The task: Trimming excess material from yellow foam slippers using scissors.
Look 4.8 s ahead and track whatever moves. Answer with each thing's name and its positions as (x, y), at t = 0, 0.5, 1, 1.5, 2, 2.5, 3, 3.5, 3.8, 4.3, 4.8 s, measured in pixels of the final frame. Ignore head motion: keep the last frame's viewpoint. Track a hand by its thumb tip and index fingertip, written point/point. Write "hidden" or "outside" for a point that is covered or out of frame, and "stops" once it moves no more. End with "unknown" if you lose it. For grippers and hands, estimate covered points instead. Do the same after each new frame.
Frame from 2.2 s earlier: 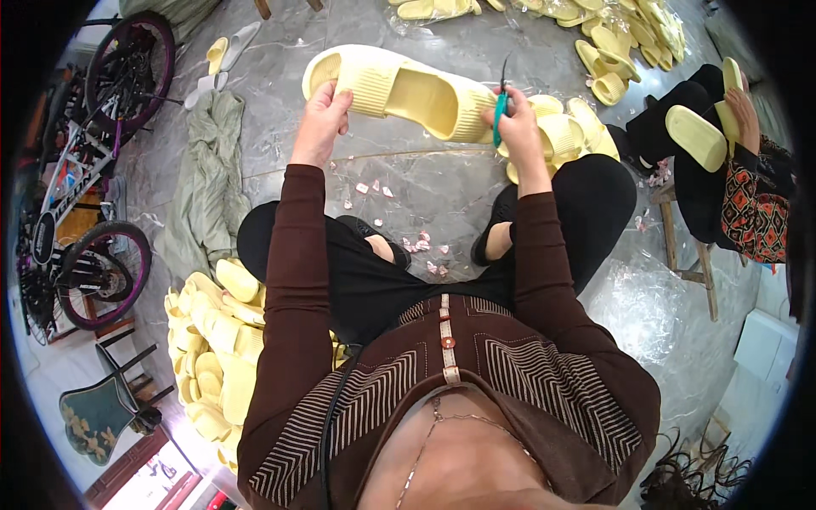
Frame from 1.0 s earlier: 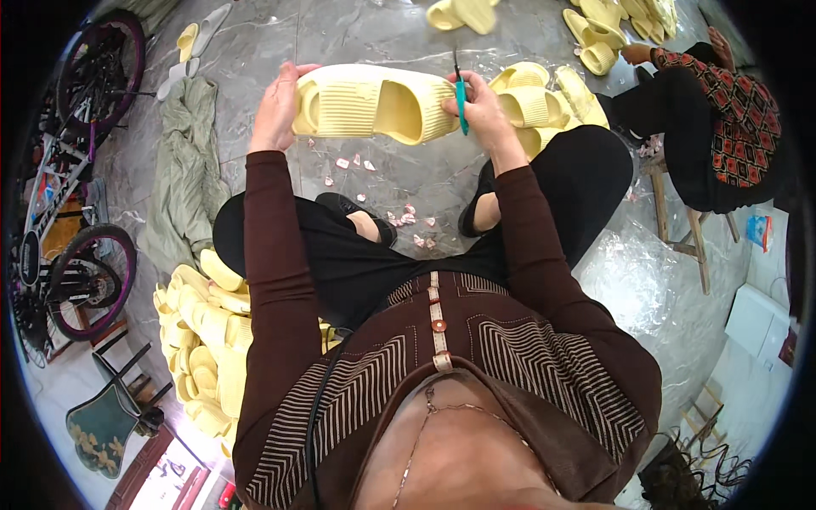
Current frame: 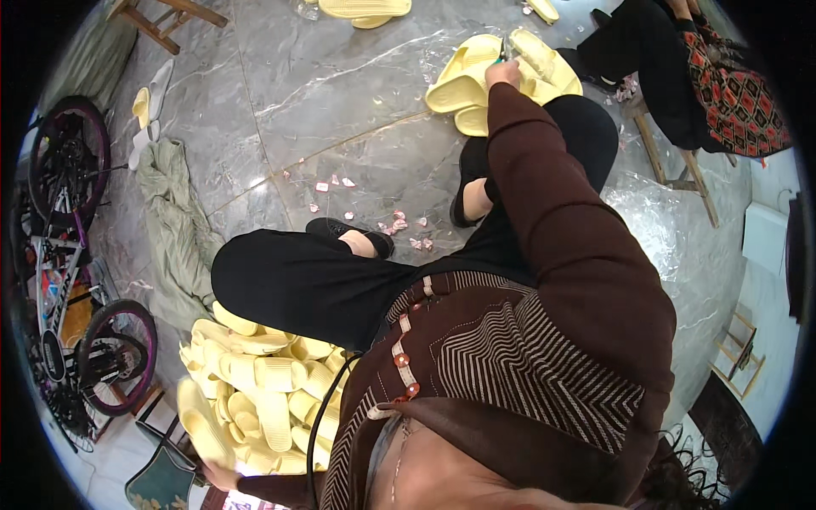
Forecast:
teal-handled scissors: (502, 55) (391, 56) (413, 74) (373, 143) (379, 132) (380, 146) (388, 128) (383, 145) (386, 124) (413, 69) (543, 35)
yellow foam slipper: (464, 88) (345, 128) (308, 154) (299, 137) (330, 135) (317, 140) (319, 144) (320, 147) (325, 148) (350, 172) (464, 48)
yellow foam slipper: (476, 120) (401, 103) (397, 134) (344, 102) (360, 93) (348, 100) (354, 103) (360, 106) (364, 112) (395, 114) (395, 114)
left hand: (211, 443)/(198, 438) (201, 246)/(180, 234) (301, 131)/(300, 118) (268, 131)/(270, 119) (278, 131)/(280, 120) (276, 131)/(277, 120) unknown
right hand: (497, 64)/(507, 64) (379, 73)/(388, 56) (392, 92)/(384, 75) (373, 155)/(349, 145) (378, 143)/(349, 138) (385, 159)/(354, 152) (389, 141)/(356, 133) (386, 153)/(355, 151) (387, 134)/(361, 129) (399, 69)/(400, 46) (521, 34)/(543, 16)

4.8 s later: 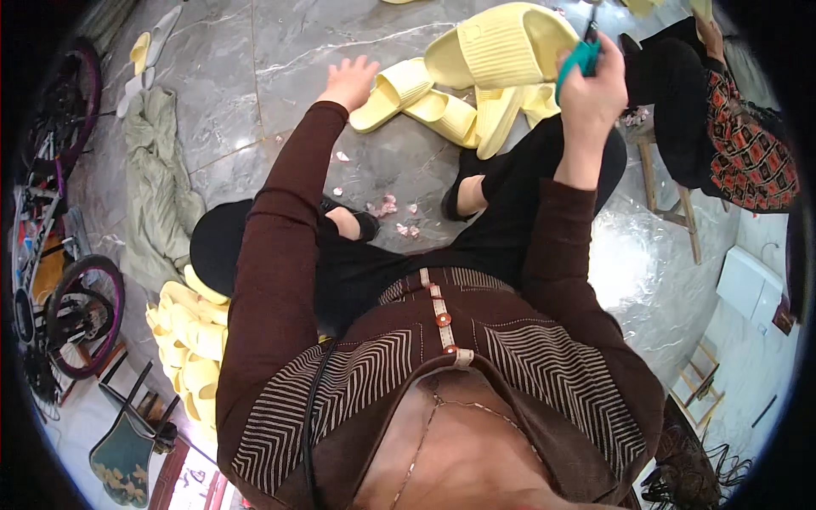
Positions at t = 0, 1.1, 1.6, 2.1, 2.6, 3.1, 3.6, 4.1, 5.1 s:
teal-handled scissors: (583, 54) hidden (489, 59) (500, 45) (472, 44) (451, 86) (413, 73) (378, 89) (383, 162)
yellow foam slipper: (501, 47) hidden (401, 62) (421, 48) (407, 53) (184, 398) hidden hidden hidden
yellow foam slipper: (393, 92) (335, 57) (334, 89) (327, 91) (329, 92) (170, 410) hidden hidden hidden
yellow foam slipper: (444, 117) (444, 117) (444, 117) (444, 117) (444, 117) (444, 117) (383, 100) (350, 136) (346, 169)
yellow foam slipper: (498, 121) (498, 121) (498, 121) (498, 121) (498, 121) (498, 121) (435, 124) (432, 154) (385, 126)
left hand: (361, 88)/(371, 62) (310, 62)/(331, 51) (337, 82)/(324, 82) (262, 90)/(286, 78) (286, 104)/(283, 89) (155, 418)/(149, 425) (215, 195)/(198, 176) (373, 124)/(369, 115) (352, 144)/(350, 143)

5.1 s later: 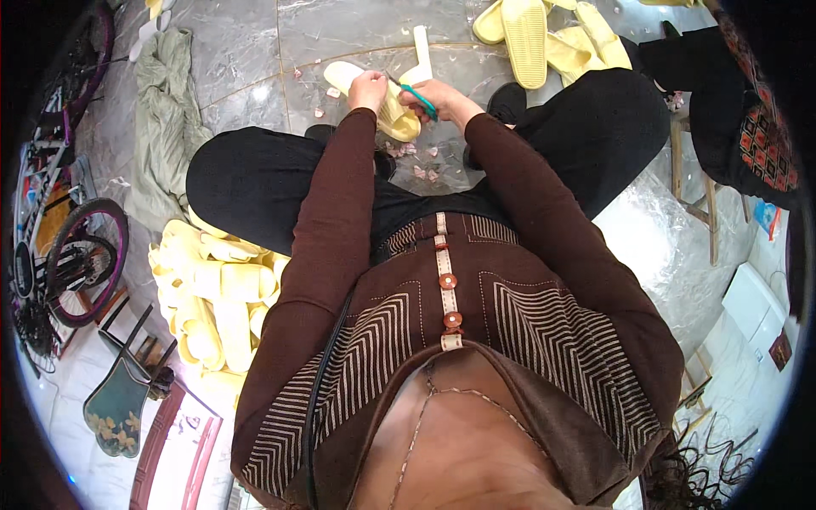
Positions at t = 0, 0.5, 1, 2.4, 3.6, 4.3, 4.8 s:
teal-handled scissors: (413, 97) (457, 34) outside outside outside (456, 26) (461, 56)
yellow foam slipper: (372, 101) (392, 22) outside outside (128, 199) hidden hidden
yellow foam slipper: (420, 61) (454, 76) (454, 76) (318, 5) (116, 208) hidden hidden
yellow foam slipper: (525, 41) (525, 41) (525, 41) (525, 41) (525, 41) (461, 66) (403, 88)
yellow foam slipper: (491, 22) (491, 22) (491, 22) (491, 22) (491, 22) (431, 77) (435, 52)
left hand: (382, 77)/(380, 77) (346, 29)/(356, 29) (444, 78)/(455, 85) (239, 27)/(265, 17) (120, 273)/(110, 275) (233, 68)/(222, 56) (389, 81)/(381, 80)
right hand: (398, 102)/(402, 105) (439, 25)/(444, 24) outside outside outside (456, 24)/(462, 18) (460, 56)/(470, 51)

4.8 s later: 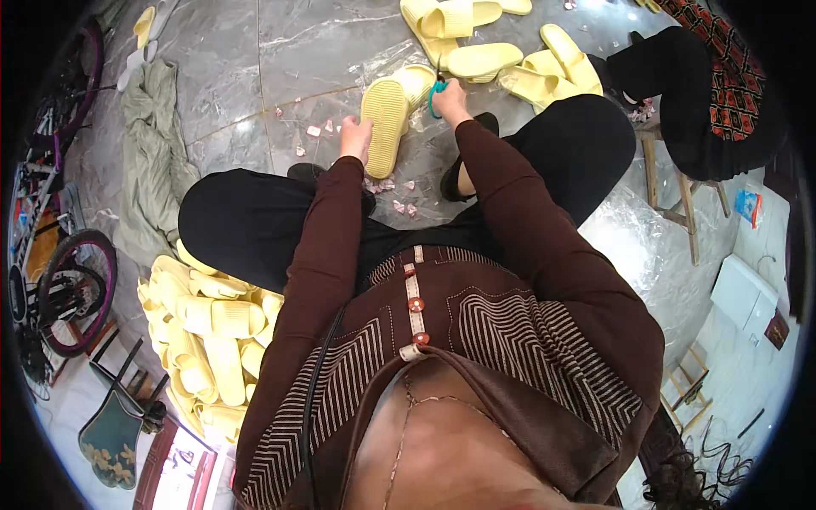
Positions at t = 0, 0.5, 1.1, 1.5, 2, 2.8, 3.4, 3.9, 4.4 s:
teal-handled scissors: (439, 89) (411, 101) (405, 94) (396, 80) (386, 78) (394, 76) (416, 47) (497, 18) (491, 54)
yellow foam slipper: (383, 125) (370, 119) (361, 83) (365, 47) (410, 51) (397, 55) (400, 61) (445, 47) (454, 82)
yellow foam slipper: (413, 87) (410, 86) (379, 111) (415, 32) (402, 29) (413, 33) (421, 95) (414, 93) (399, 79)
left hand: (370, 117)/(363, 116) (390, 135)/(355, 110) (361, 100)/(358, 81) (321, 83)/(332, 63) (295, 99)/(324, 60) (299, 102)/(327, 62) (303, 103)/(330, 62) (366, 61)/(384, 41) (403, 71)/(418, 44)
right hand: (437, 89)/(447, 83) (398, 99)/(399, 103) (396, 93)/(388, 92) (393, 77)/(371, 75) (389, 80)/(351, 80) (393, 76)/(355, 78) (407, 46)/(391, 41) (480, 2)/outside (496, 61)/(499, 42)

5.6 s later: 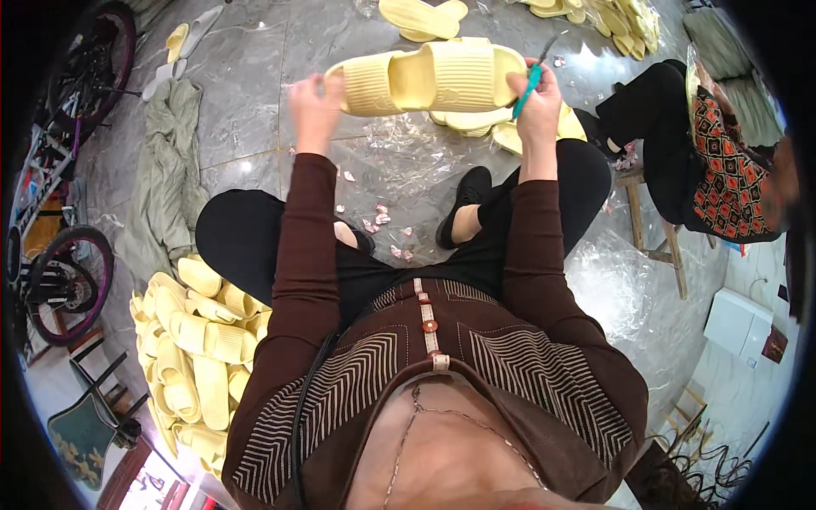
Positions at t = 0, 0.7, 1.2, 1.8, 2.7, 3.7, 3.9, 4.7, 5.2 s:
teal-handled scissors: (533, 79) (479, 81) (425, 177) (357, 142) (319, 148) (290, 128) (281, 125) (329, 88) (383, 121)
yellow foam slipper: (462, 76) (433, 87) (129, 254) hidden hidden hidden hidden hidden hidden
yellow foam slipper: (372, 84) (359, 99) (116, 252) hidden hidden hidden hidden hidden hidden
clear plastic bag: (402, 156) (402, 156) (402, 156) (402, 156) (402, 139) (630, 296) (623, 317) (609, 283) (609, 283)
left hand: (351, 84)/(342, 87) (328, 88)/(320, 79) (101, 296)/(99, 307) (312, 157)/(311, 153) (303, 139)/(318, 133) (275, 120)/(295, 108) (266, 119)/(284, 108) (312, 74)/(334, 70) (380, 107)/(386, 112)
right hand: (512, 75)/(522, 64) (469, 70)/(485, 59) (425, 179)/(430, 175) (358, 162)/(356, 138) (436, 153)/(434, 152) (626, 325)/(627, 319) (606, 334)/(607, 330) unknown

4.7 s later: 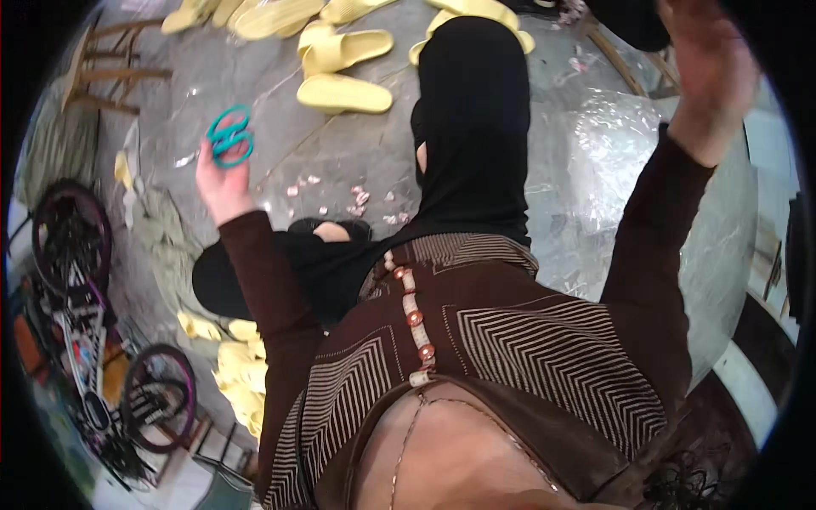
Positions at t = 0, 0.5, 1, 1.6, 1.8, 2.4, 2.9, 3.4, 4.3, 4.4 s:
teal-handled scissors: (227, 138) (298, 122) (351, 75) (349, 91) (328, 116) (280, 154) (293, 127) (316, 66) (367, 65) (361, 75)
yellow foam slipper: (344, 94) (344, 94) (340, 96) (309, 113) (272, 132) (209, 163) (221, 175) (289, 98) (320, 68) (320, 90)
yellow foam slipper: (315, 51) (315, 51) (315, 51) (314, 77) (306, 127) (259, 121) (278, 156) (275, 150) (288, 156) (290, 159)
left hand: (205, 140)/(221, 121) (291, 111)/(300, 111) (309, 92)/(312, 93) (279, 104)/(280, 102) (242, 114)/(246, 108) (175, 173)/(175, 147) (196, 176)/(198, 150) (268, 123)/(272, 108) (294, 148)/(290, 131) (291, 150)/(284, 127)

